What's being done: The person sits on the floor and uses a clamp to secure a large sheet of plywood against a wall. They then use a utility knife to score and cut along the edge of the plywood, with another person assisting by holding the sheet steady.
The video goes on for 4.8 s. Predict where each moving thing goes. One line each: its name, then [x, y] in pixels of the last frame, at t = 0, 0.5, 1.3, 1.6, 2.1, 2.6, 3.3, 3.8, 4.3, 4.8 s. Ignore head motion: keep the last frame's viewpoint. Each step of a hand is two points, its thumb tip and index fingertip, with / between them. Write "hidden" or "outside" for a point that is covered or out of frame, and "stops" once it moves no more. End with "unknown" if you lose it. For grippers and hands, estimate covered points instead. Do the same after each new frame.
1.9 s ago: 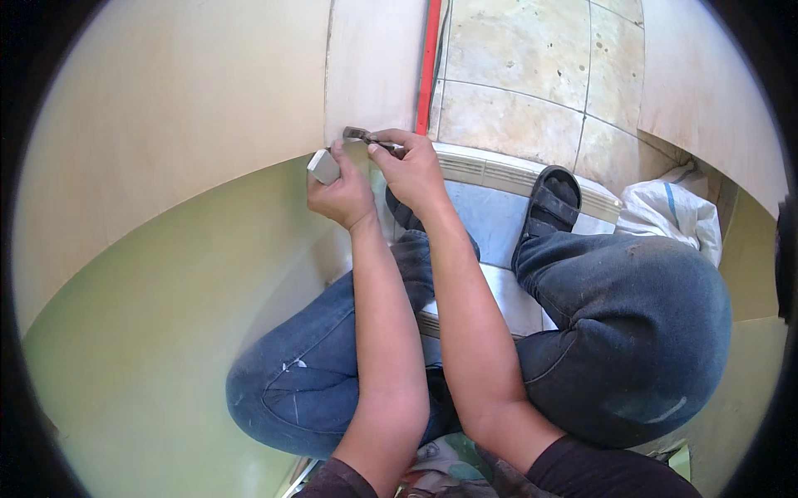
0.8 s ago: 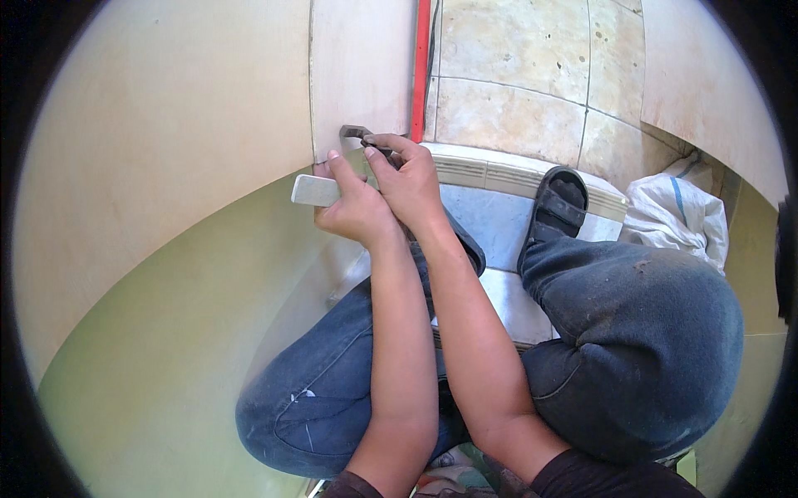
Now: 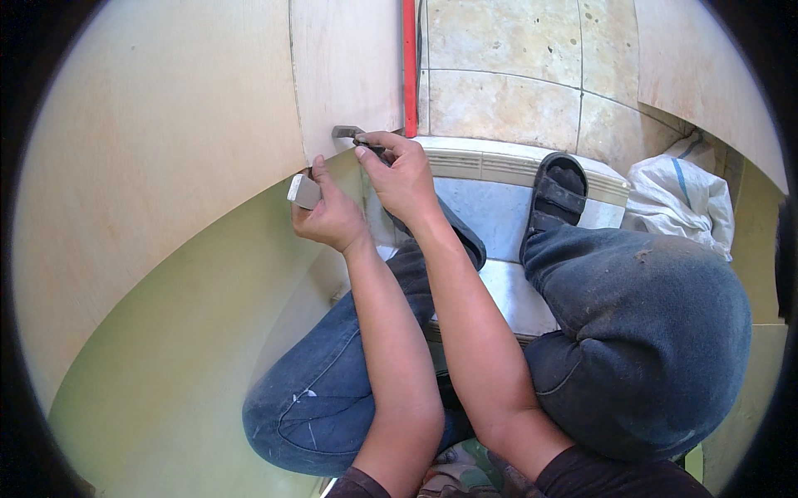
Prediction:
small pale wooden block: [304, 192] [319, 180] [311, 162] [305, 158] [307, 158] [310, 155] [312, 155] [310, 149] [306, 159] [310, 153]
black metal C-clamp: [352, 133] [342, 132] [339, 134] [339, 137] [342, 142] [350, 177] [342, 166] [335, 162] stops
left hand: [317, 158]/[318, 165] [340, 162]/[327, 180] [318, 163]/[307, 168] [315, 159]/[306, 165] [317, 157]/[309, 165] [318, 157]/[308, 167] [318, 157]/[316, 159] [314, 155]/[311, 155] [320, 160]/[310, 159] [307, 155]/[304, 159]
right hand: [360, 152]/[362, 142] [355, 149]/[356, 140] [351, 146]/[349, 138] [351, 151]/[351, 143] [359, 149]/[360, 143] [368, 173]/[370, 178] [348, 150]/[365, 153] [338, 143]/[359, 148] [333, 146]/[359, 152] [335, 147]/[361, 155]

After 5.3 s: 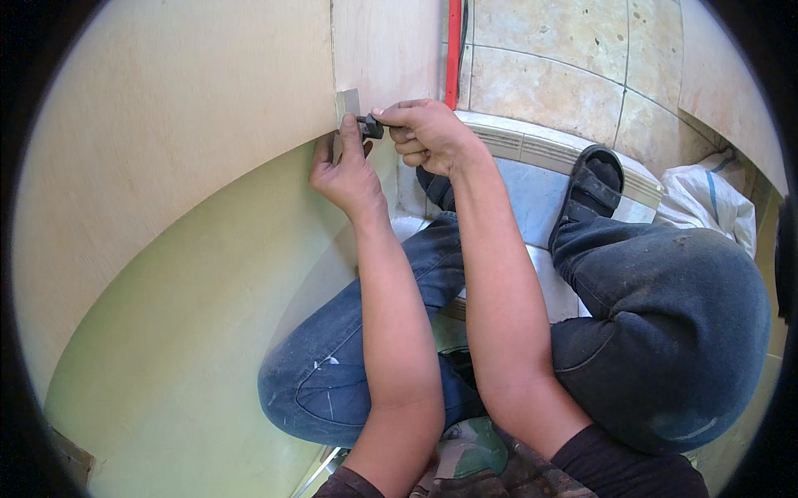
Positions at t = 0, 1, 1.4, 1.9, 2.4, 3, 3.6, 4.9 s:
small pale wooden block: [347, 112] [357, 116] [353, 118] [358, 110] [353, 120] [354, 130] [351, 128] [361, 113]
left hand: [352, 117]/[343, 117] [388, 134]/[342, 127] [385, 126]/[335, 119] [351, 120]/[341, 117] [360, 120]/[339, 117] [378, 148]/[341, 164] [371, 140]/[368, 124] [348, 146]/[370, 122]
right hand: [374, 110]/[397, 121] [389, 108]/[394, 115] [388, 108]/[384, 112] [386, 109]/[383, 113] [385, 109]/[382, 112] [377, 111]/[375, 115] [376, 111]/[373, 114] [390, 113]/[396, 115]

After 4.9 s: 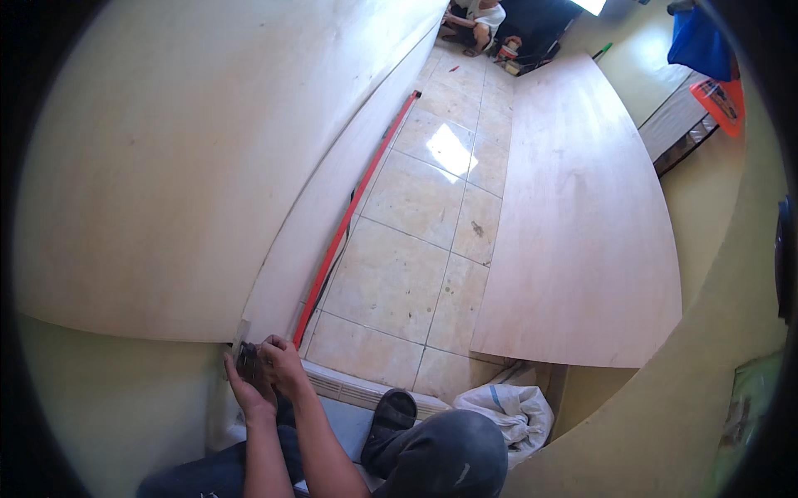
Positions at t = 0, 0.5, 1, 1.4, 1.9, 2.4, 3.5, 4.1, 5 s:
small pale wooden block: [241, 336] [251, 346] [269, 355] [254, 345] [246, 337] stops
black metal C-clamp: [252, 352] [264, 356] [299, 349] [279, 329] [275, 322] [275, 323] [284, 347] [245, 364] [247, 351]
left hand: [225, 355]/[243, 345] [231, 354]/[233, 351] [251, 360]/[271, 353] [253, 362]/[234, 349] [246, 348]/[239, 343] [248, 346]/[244, 346] [242, 342]/[236, 345] [239, 342]/[228, 347] [237, 342]/[229, 339]
right hand: [260, 345]/[263, 348] [275, 362]/[271, 351] [276, 366]/[283, 353] [264, 357]/[266, 332] [256, 350]/[260, 325] [255, 348]/[260, 325] [271, 358]/[283, 345] [256, 363]/[250, 366] [258, 346]/[254, 346]

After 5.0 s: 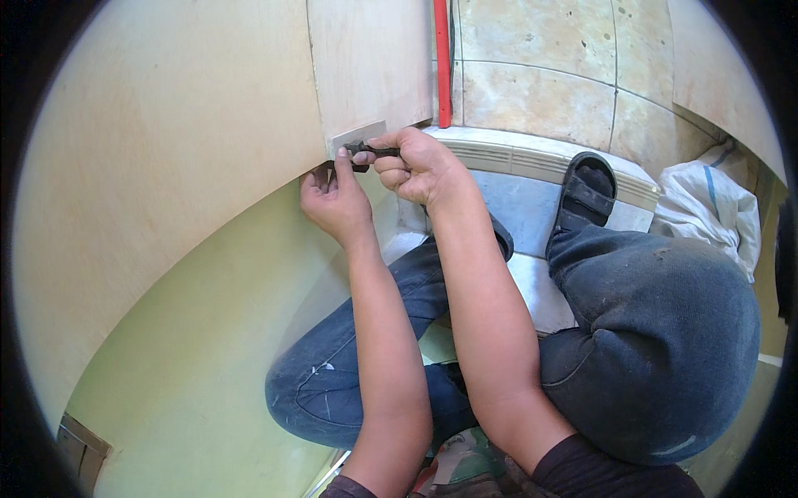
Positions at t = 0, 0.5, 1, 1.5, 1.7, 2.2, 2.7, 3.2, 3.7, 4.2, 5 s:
small pale wooden block: [357, 137] [347, 139] [345, 139] [343, 139] [341, 141] [337, 141] [340, 140] [351, 137] [351, 136] [345, 139] [345, 139]
right hand: [372, 140]/[368, 143] [365, 140]/[368, 144] [391, 144]/[394, 137] [395, 120]/[398, 123] [393, 128]/[392, 118] [400, 125]/[416, 123] [406, 129]/[413, 107] [390, 136]/[402, 135] [382, 132]/[397, 130] [384, 143]/[390, 145] [384, 138]/[390, 147]

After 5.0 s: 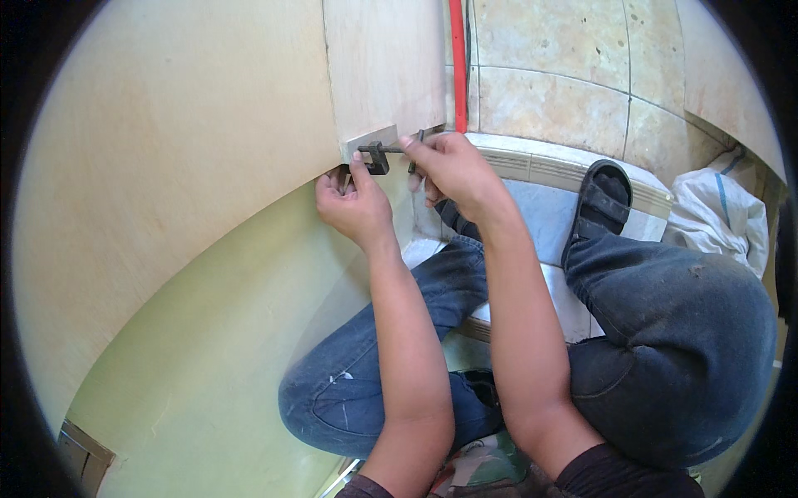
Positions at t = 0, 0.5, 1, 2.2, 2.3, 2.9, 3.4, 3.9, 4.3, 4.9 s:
left hand: [355, 153]/[348, 156] [356, 151]/[346, 150] [356, 155]/[354, 150] [345, 163]/[352, 155] [344, 161]/[352, 154] [344, 165]/[351, 154] [341, 161]/[348, 152] [342, 160]/[349, 150] [344, 153]/[354, 144] [404, 163]/[428, 150]
right hand: [407, 141]/[412, 151] [409, 154]/[416, 151] [415, 130]/[422, 171] [409, 132]/[412, 169] [409, 132]/[410, 165] [400, 134]/[415, 147] [415, 175]/[409, 117] [398, 147]/[419, 147] [411, 122]/[421, 149] [507, 114]/[502, 112]

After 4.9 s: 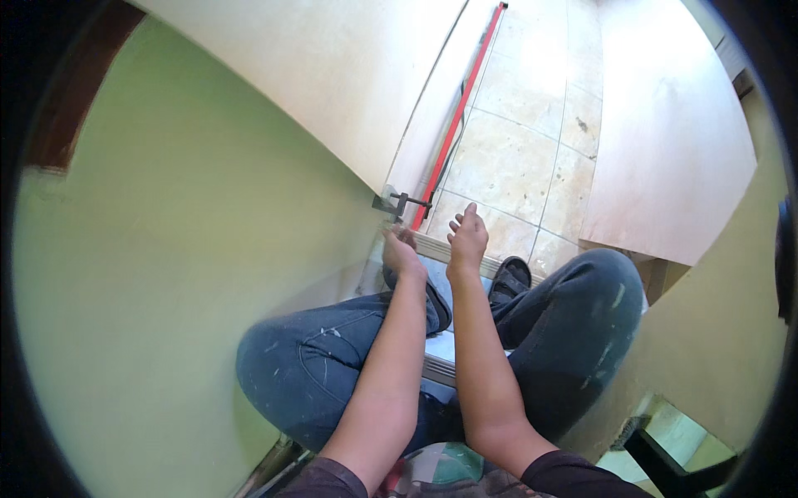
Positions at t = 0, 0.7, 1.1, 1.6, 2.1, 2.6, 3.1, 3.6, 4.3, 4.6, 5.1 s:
left hand: [382, 227]/[400, 225] [470, 296]/[482, 330] [280, 351]/[303, 359] [396, 205]/[362, 188] [369, 214]/[354, 212] [442, 205]/[438, 203] [430, 134]/[422, 149] [450, 46]/[451, 75] outside outside outside
right hand: [474, 201]/[464, 207] [697, 208]/[649, 180] [748, 322]/[722, 281] [706, 145]/[677, 131] [616, 16]/[613, 19] [681, 70]/[679, 77] [620, 129]/[624, 143] [641, 64]/[645, 77] outside outside outside

